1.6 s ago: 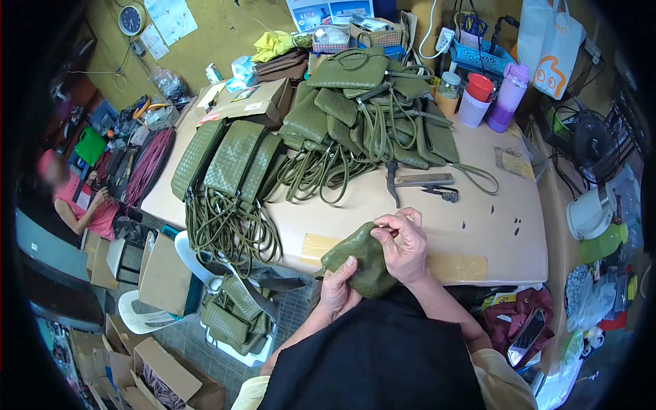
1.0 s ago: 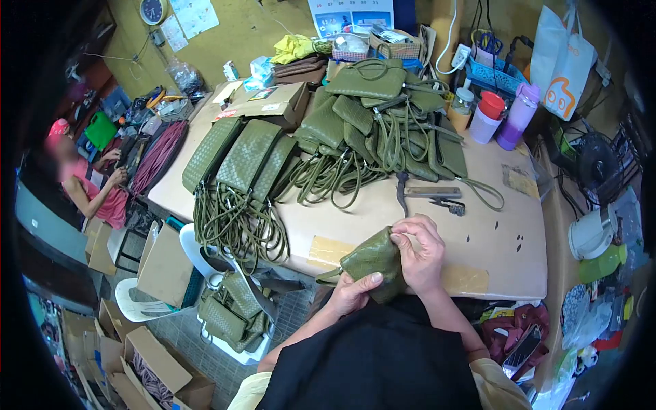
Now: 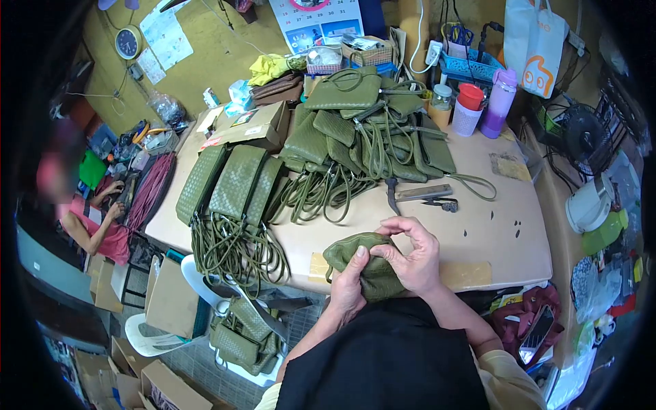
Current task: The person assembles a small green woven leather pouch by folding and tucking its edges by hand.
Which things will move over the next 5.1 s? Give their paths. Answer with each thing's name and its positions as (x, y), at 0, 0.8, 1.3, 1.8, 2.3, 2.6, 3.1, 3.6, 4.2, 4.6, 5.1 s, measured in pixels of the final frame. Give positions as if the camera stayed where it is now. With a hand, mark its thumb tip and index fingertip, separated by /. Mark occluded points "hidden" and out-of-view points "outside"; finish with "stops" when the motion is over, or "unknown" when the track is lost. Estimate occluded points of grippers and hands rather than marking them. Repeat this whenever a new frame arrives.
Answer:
green woven leather pouch: (367, 263) (372, 266) (374, 271) (381, 271) (387, 272) (380, 270) (384, 271) (382, 276) (376, 276) (351, 257) (337, 261)
left hand: (362, 249)/(371, 238) (377, 270)/(382, 252) (387, 296)/(388, 261) (362, 287)/(375, 255) (353, 279)/(380, 248) (376, 291)/(387, 261) (370, 270)/(387, 256) (348, 262)/(382, 250) (341, 263)/(374, 251) (295, 248)/(322, 227) (377, 289)/(367, 285)
right hand: (375, 248)/(381, 233) (396, 244)/(403, 236) (402, 256)/(404, 244) (396, 245)/(396, 242) (396, 240)/(403, 234) (397, 245)/(405, 239) (394, 234)/(395, 238) (386, 251)/(392, 246) (385, 247)/(397, 248) (380, 259)/(390, 257) (368, 275)/(369, 239)

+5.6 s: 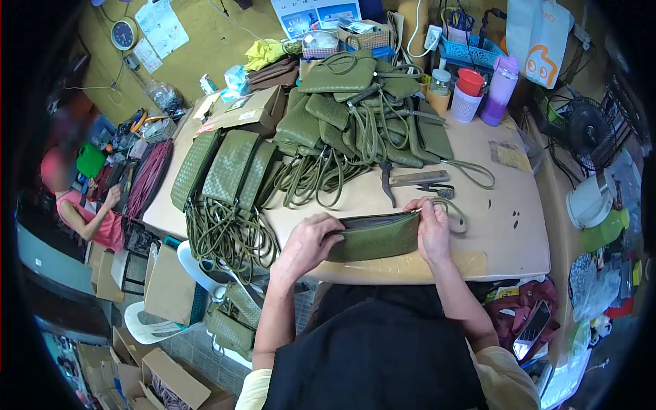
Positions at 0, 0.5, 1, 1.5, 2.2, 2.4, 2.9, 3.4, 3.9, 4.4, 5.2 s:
green woven leather pouch: (373, 237) (378, 239) (376, 242) (376, 233) (372, 230) (363, 235) (390, 226) (375, 232) (383, 227) (370, 233) (368, 225)
black thread snips: (435, 188) (435, 188) (435, 188) (435, 188) (433, 160) (372, 206) (329, 236) (472, 189) (478, 205) stops
left hand: (340, 244)/(335, 231) (337, 238)/(315, 209) (334, 241)/(322, 219) (325, 226)/(323, 227) (314, 226)/(320, 231) (315, 225)/(321, 230) (318, 230)/(321, 236) (332, 246)/(324, 227) (357, 240)/(348, 211) (402, 235)/(395, 221) (370, 221)/(363, 230)
right hand: (427, 201)/(419, 206) (451, 206)/(439, 210) (434, 232)/(438, 240) (453, 183)/(455, 178) (440, 170)/(440, 159) (380, 213)/(386, 201) (336, 243)/(349, 235) (468, 192)/(472, 189) (428, 213)/(431, 199) (421, 221)/(419, 196) (385, 242)/(386, 233)

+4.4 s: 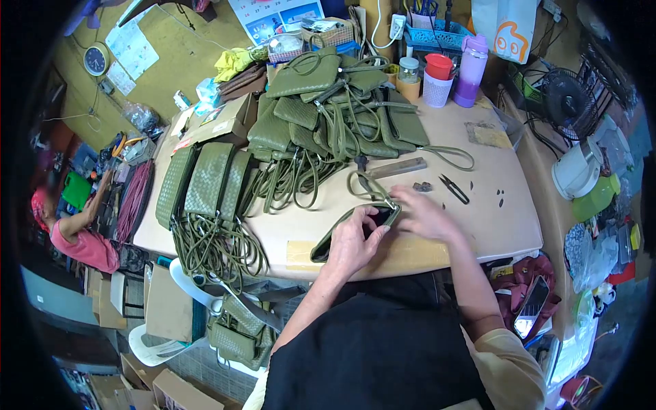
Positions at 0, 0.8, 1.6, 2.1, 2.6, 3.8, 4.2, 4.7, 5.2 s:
green woven leather pouch: (348, 229) (342, 221) (359, 237) (361, 236) (357, 240) (385, 232) (379, 242) (377, 244) (368, 243)
left hand: (382, 227)/(373, 214) (345, 217)/(338, 227) (301, 263)/(273, 248) (350, 242)/(341, 216) (323, 231)/(320, 230) (379, 256)/(370, 224) (355, 261)/(352, 235) (338, 243)/(328, 226) (373, 250)/(359, 219)
right hand: (400, 210)/(396, 186) (362, 236)/(361, 227) (413, 253)/(407, 245) (353, 264)/(360, 225) (394, 214)/(400, 213) (408, 230)/(408, 210) (421, 180)/(421, 171) (387, 180)/(392, 169) (398, 202)/(385, 175)

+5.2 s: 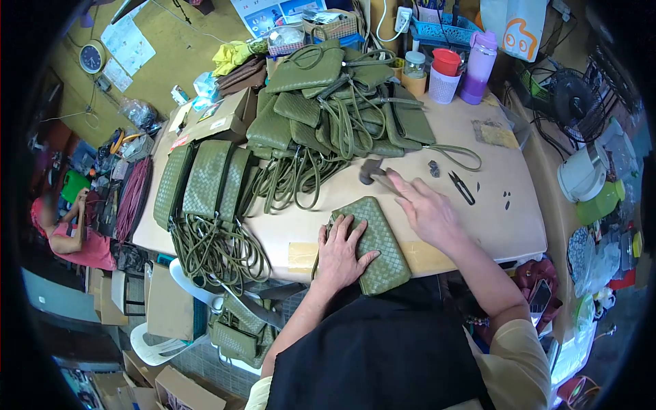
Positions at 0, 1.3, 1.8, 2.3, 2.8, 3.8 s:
green woven leather pouch: (372, 246) (374, 239) (377, 230) (370, 202) (376, 203) (398, 248)
wooden-handled hammer: (385, 180) (377, 167) (406, 160) (431, 222) (446, 202) (380, 181)
left hand: (377, 253)/(363, 221) (380, 239)/(364, 212) (378, 226)/(370, 201) (394, 244)/(393, 224) (359, 231)/(370, 214) (373, 243)/(373, 224)
right hand: (404, 206)/(391, 178) (397, 193)/(376, 173) (419, 186)/(406, 159) (446, 237)/(440, 204) (453, 236)/(452, 199) (403, 206)/(386, 181)

